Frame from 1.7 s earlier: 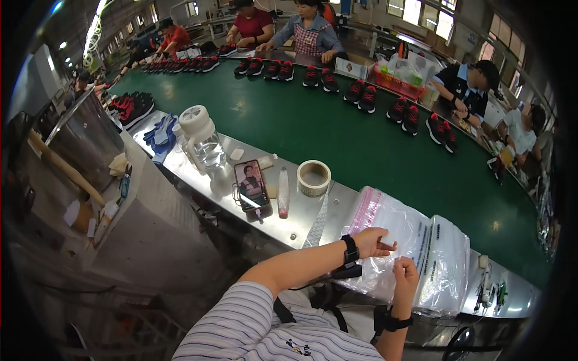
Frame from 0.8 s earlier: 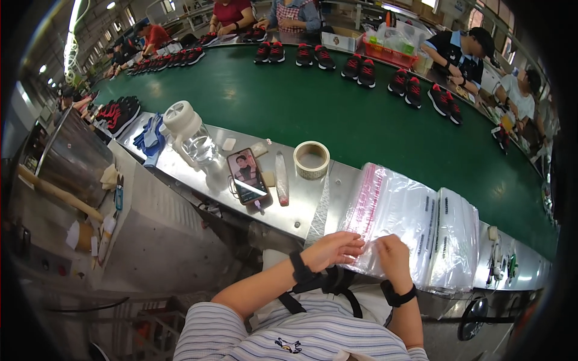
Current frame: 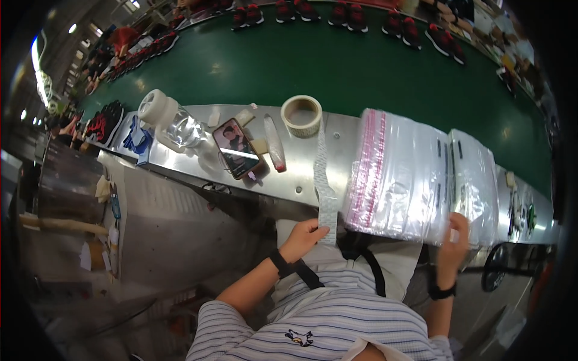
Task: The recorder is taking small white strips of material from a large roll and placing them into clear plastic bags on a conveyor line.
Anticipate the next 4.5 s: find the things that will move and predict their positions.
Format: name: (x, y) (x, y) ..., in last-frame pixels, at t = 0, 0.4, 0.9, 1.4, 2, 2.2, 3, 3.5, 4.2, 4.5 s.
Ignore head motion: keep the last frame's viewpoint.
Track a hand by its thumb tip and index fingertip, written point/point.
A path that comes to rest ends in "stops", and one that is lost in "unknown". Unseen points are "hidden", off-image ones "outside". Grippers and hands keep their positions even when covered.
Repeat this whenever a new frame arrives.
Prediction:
white sticker strip on a roll: (324, 190) (323, 193) (331, 184) (334, 184) (323, 168) stops
clear plastic bag: (400, 179) (400, 179) (400, 179) (400, 179) (405, 177) (404, 176) (405, 176) (411, 175) (474, 187) (469, 195)
left hand: (327, 230)/(331, 229) (330, 224)/(334, 222) (343, 235)/(344, 231) (336, 217)/(337, 213) (383, 242)/(383, 208) (381, 241)/(381, 208) (389, 151)/(403, 165) (411, 158)/(416, 183) (297, 218)/(300, 216) (316, 228)/(313, 228)
right hand: (449, 226)/(453, 218) (350, 245)/(349, 242) (345, 238)/(349, 236) (363, 247)/(368, 247) (399, 193)/(410, 191) (392, 193)/(404, 190) (411, 194)/(412, 194) (405, 214)/(418, 198) (494, 219)/(491, 220) (491, 242)/(495, 242)

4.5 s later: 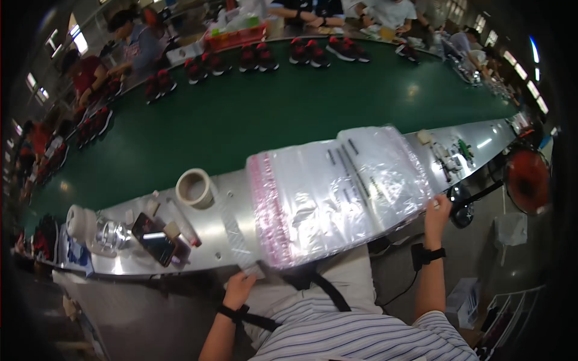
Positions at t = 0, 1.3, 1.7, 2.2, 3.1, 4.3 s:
clear plastic bag: (307, 203) (307, 203) (310, 199) (311, 196) (308, 198) (385, 174)
left hand: (257, 275)/(255, 276) (251, 256)/(252, 253) (313, 265)/(300, 241) (298, 182)/(318, 191) (290, 207)/(299, 210) (258, 265)/(265, 259)
right hand: (433, 201)/(436, 199) (300, 249)/(302, 247) (312, 220)/(319, 213) (330, 209)/(330, 206) (317, 234)/(315, 223) (304, 256)/(299, 249)

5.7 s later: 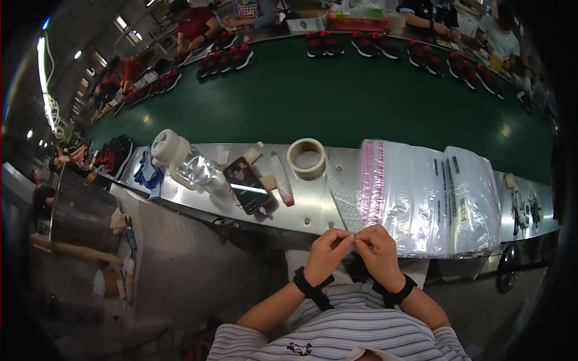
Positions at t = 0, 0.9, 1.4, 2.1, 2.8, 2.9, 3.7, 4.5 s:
white sticker strip on a roll: (340, 200) (324, 200) (324, 200) (324, 200) (324, 200) (324, 200) (348, 201) (334, 203)
clear plastic bag: (406, 197) (402, 196) (405, 195) (406, 190) (471, 191) (474, 193) (473, 201) (473, 201)
left hand: (351, 239)/(352, 237) (386, 259)/(385, 229) (400, 229)/(394, 217) (428, 190)/(428, 195) (287, 242)/(289, 239) (287, 243)/(287, 239) (346, 227)/(354, 233) (353, 263)/(352, 252)
right hand: (359, 243)/(359, 241) (399, 221)/(409, 215) (406, 212)/(411, 209) (433, 214)/(433, 213) (504, 210)/(499, 210) (508, 216)/(504, 216) (371, 237)/(370, 242) (358, 260)/(357, 260)

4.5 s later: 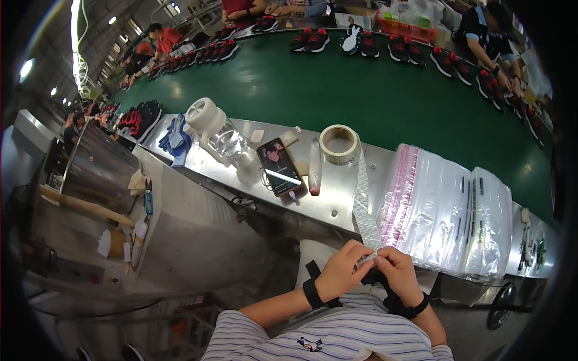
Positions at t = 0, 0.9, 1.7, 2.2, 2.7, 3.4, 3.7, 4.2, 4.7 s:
clear plastic bag: (428, 209) (430, 207) (435, 208) (430, 205) (426, 210) (498, 220) (489, 222) stops
left hand: (371, 263)/(373, 252) (402, 265)/(406, 238) (433, 203)/(437, 213) (450, 200)/(450, 217) (347, 232)/(355, 234) (346, 251)/(345, 248) (366, 247)/(373, 243) (360, 247)/(358, 232) (367, 240)/(366, 242)
right hand: (376, 261)/(375, 261) (419, 229)/(429, 226) (431, 226)/(432, 225) (443, 231)/(446, 223) (418, 233)/(419, 230) (517, 268)/(514, 267) (457, 253)/(459, 244) (384, 256)/(382, 253) (381, 257)/(384, 257)

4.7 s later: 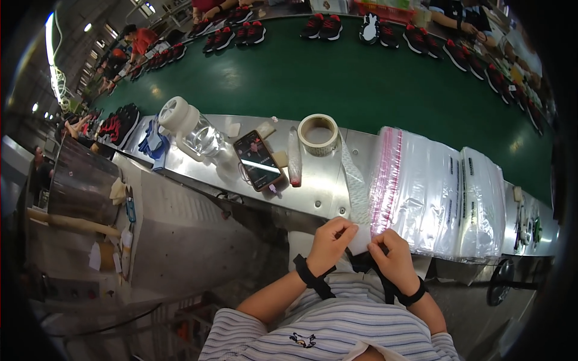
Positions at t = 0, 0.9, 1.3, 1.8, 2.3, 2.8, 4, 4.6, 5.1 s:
white sticker strip on a roll: (356, 188) (349, 184) (349, 184) (349, 184) (342, 183) (351, 192) (352, 190) (358, 193) (336, 183)
clear plastic bag: (418, 191) (420, 190) (416, 191) (422, 192) (480, 202) (483, 205) stops
left hand: (355, 229)/(354, 232) (424, 239)/(414, 222) (423, 185)/(428, 185) (406, 196)/(409, 207) (321, 228)/(322, 224) (349, 232)/(357, 233) (355, 247)/(357, 245) (365, 245)/(366, 245) (384, 241)/(387, 225)
right hand: (371, 246)/(374, 246) (417, 212)/(420, 211) (448, 212)/(446, 215) (411, 235)/(416, 222) (506, 213)/(501, 212) (438, 240)/(438, 234) (358, 251)/(362, 251) (368, 252)/(374, 253) (398, 248)/(406, 243)

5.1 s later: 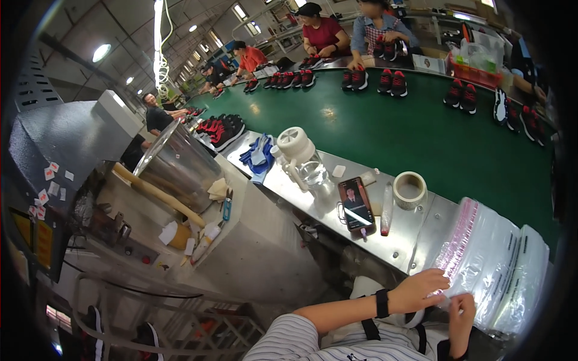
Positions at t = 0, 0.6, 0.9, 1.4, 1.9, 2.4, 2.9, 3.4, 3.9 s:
white sticker strip on a roll: (423, 239) (423, 239) (423, 239) (423, 239) (415, 239) (414, 241) (425, 240) (439, 244) (446, 238)
clear plastic bag: (479, 262) (481, 260) (484, 261) (480, 258) (473, 262) (496, 268) (522, 274) stops
left hand: (438, 298)/(445, 285) (450, 292)/(441, 287) (480, 246)/(482, 256) (493, 257)/(491, 264) (401, 273)/(405, 278) (408, 289)/(410, 288) (428, 289)/(434, 286) (414, 285)/(417, 284) (414, 292)/(419, 284)
right hand: (446, 310)/(454, 306) (470, 278)/(473, 276) (476, 279)/(478, 279) (479, 288)/(483, 283) (460, 286)/(461, 285) unknown

